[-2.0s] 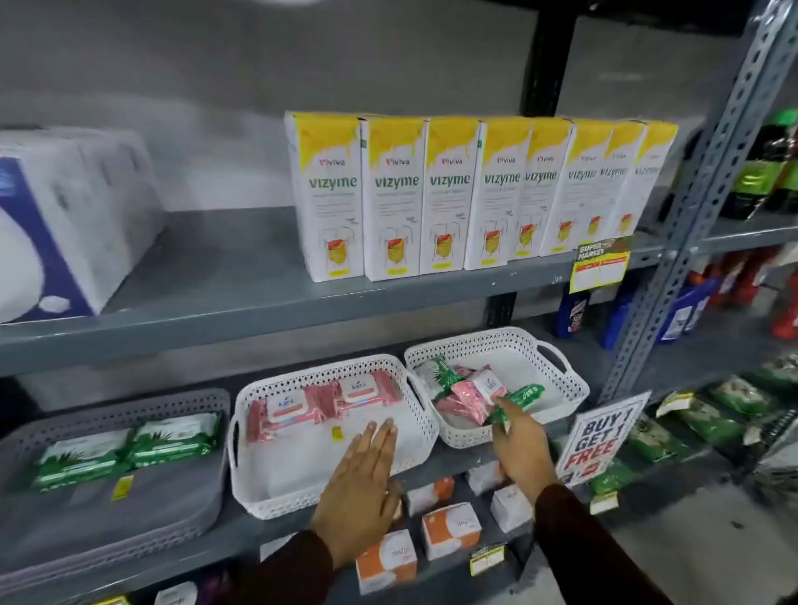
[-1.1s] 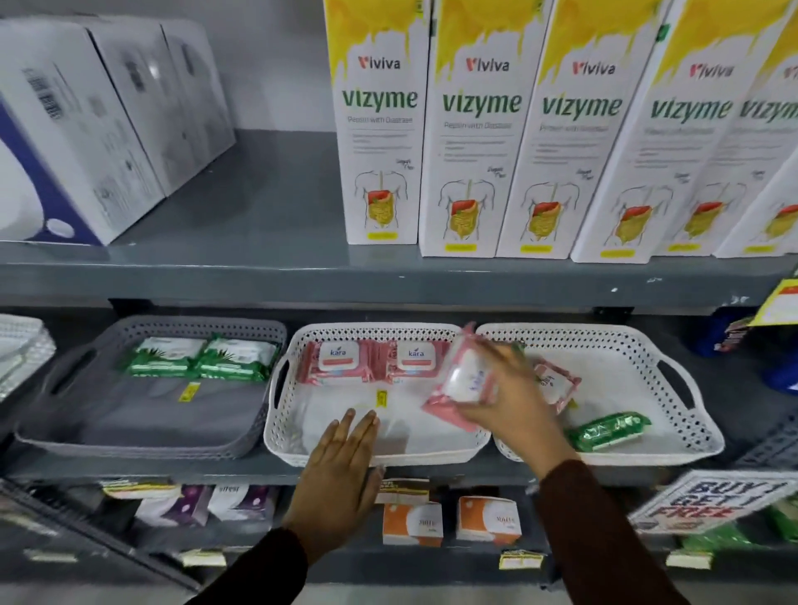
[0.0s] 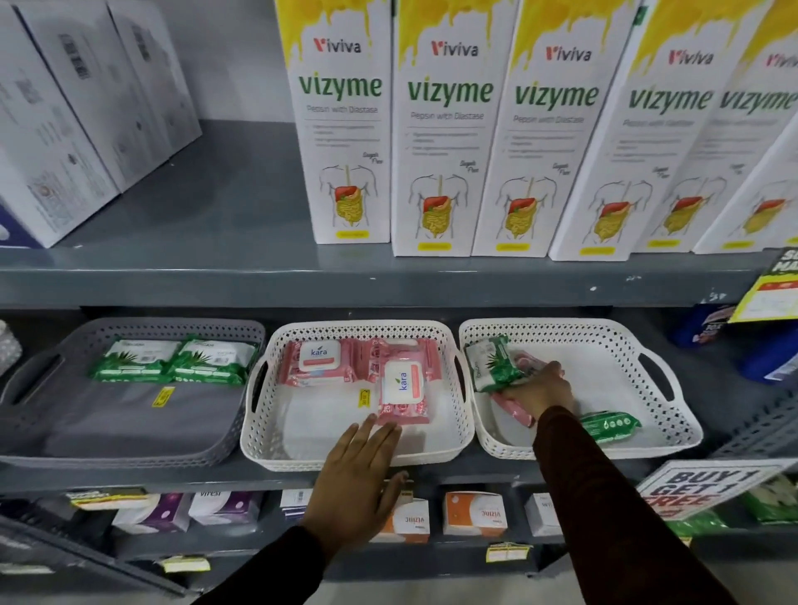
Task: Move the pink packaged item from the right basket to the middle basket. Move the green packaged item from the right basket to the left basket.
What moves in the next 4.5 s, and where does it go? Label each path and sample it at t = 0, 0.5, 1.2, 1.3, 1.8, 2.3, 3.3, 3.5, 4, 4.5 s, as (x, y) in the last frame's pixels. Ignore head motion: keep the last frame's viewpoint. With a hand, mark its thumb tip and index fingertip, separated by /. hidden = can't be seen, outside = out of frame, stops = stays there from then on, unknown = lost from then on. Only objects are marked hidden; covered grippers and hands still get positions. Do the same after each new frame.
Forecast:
pink Kara wipes pack: (515, 390) (436, 342) (302, 385) stops
green and white wipes pack: (491, 363) (491, 363) (491, 363) (491, 363) (499, 372) (291, 343) (183, 391) stops
green and white wipes pack: (605, 428) (605, 428) (605, 428) (605, 428) (605, 428) (605, 428) (605, 428) (570, 426) (541, 392) (512, 381)
left hand: (404, 474)/(398, 432) (298, 468)/(294, 421) (368, 476)/(351, 424) (397, 475)/(378, 422) (416, 476)/(398, 423) (186, 465)/(172, 426) (287, 476)/(286, 436) (358, 471)/(350, 436) (384, 472)/(373, 441) (350, 473)/(345, 444)
right hand: (493, 394)/(543, 377) (415, 380)/(436, 326) (432, 363)/(430, 351) (492, 378)/(495, 362) (491, 390)/(527, 373) (311, 378)/(330, 352) (409, 368)/(395, 356) (548, 420)/(553, 411) (539, 421)/(542, 389) (491, 403)/(533, 381)

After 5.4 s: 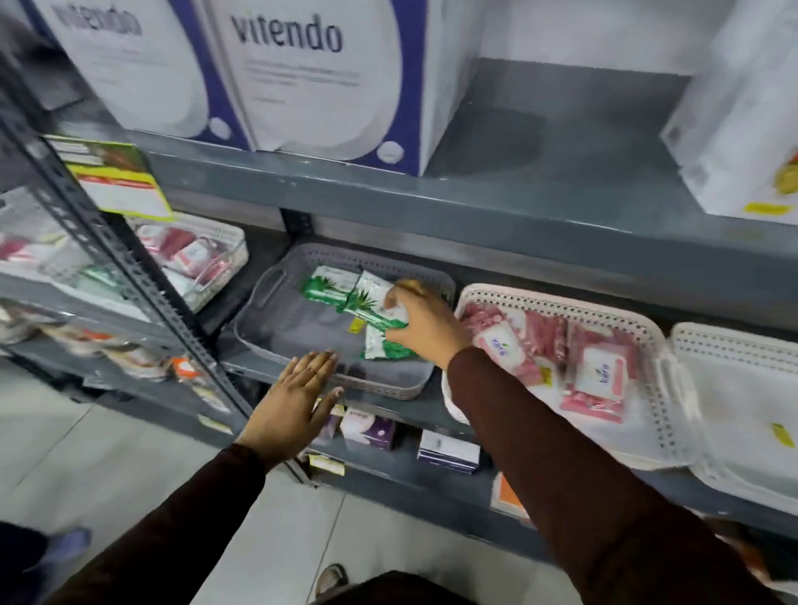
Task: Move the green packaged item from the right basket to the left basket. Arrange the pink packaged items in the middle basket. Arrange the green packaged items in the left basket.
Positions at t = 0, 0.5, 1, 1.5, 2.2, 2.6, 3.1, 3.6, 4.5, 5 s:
pink Kara wipes pack: (598, 375) (598, 375) (598, 375) (598, 375) (598, 361) (593, 375) (590, 383) (569, 379) stops
pink Kara wipes pack: (500, 346) (500, 346) (486, 347) (495, 346) (497, 361) stops
green and white wipes pack: (385, 342) (385, 342) (385, 342) (385, 342) (385, 342) (385, 342) (385, 342) (385, 342) (364, 344) (364, 333)
green and white wipes pack: (373, 301) (321, 311) stops
left hand: (342, 389)/(334, 361) (368, 396)/(359, 367) (489, 432)/(487, 395) (493, 298)/(487, 305) (487, 310)/(507, 328) (554, 349)/(592, 392) (550, 341)/(592, 355) (363, 331)/(410, 350) (334, 296)/(354, 329) (307, 299)/(334, 327)
right hand: (393, 338)/(390, 313) (418, 318)/(405, 296) (484, 369)/(503, 339) (511, 369)/(502, 361) (563, 360)/(549, 356) (614, 359)/(594, 340) (610, 397)/(608, 369) (516, 338)/(508, 315) (385, 352)/(390, 343) (390, 340)/(393, 326)

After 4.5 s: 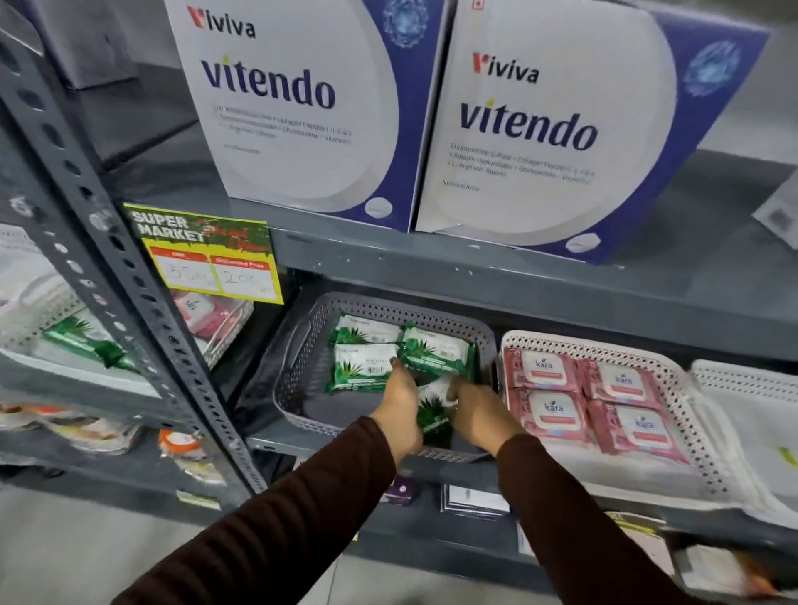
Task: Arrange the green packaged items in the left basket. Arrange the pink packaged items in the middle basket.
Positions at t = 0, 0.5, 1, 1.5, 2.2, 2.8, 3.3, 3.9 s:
green and white wipes pack: (434, 405) (432, 394) (455, 395) (455, 395) (418, 386) (423, 390) stops
left hand: (397, 355)/(408, 386) (368, 359)/(394, 387) (319, 343)/(351, 358) (346, 342)/(342, 346) (360, 362)/(370, 339) (396, 345)/(389, 322) (569, 378)/(560, 344) (580, 386)/(562, 351)
right hand: (454, 412)/(452, 401) (455, 398)/(452, 381) (382, 367)/(372, 344) (398, 387)/(381, 361) (412, 382)/(418, 348) (427, 346)/(434, 319) (616, 386)/(613, 357) (629, 390)/(637, 358)

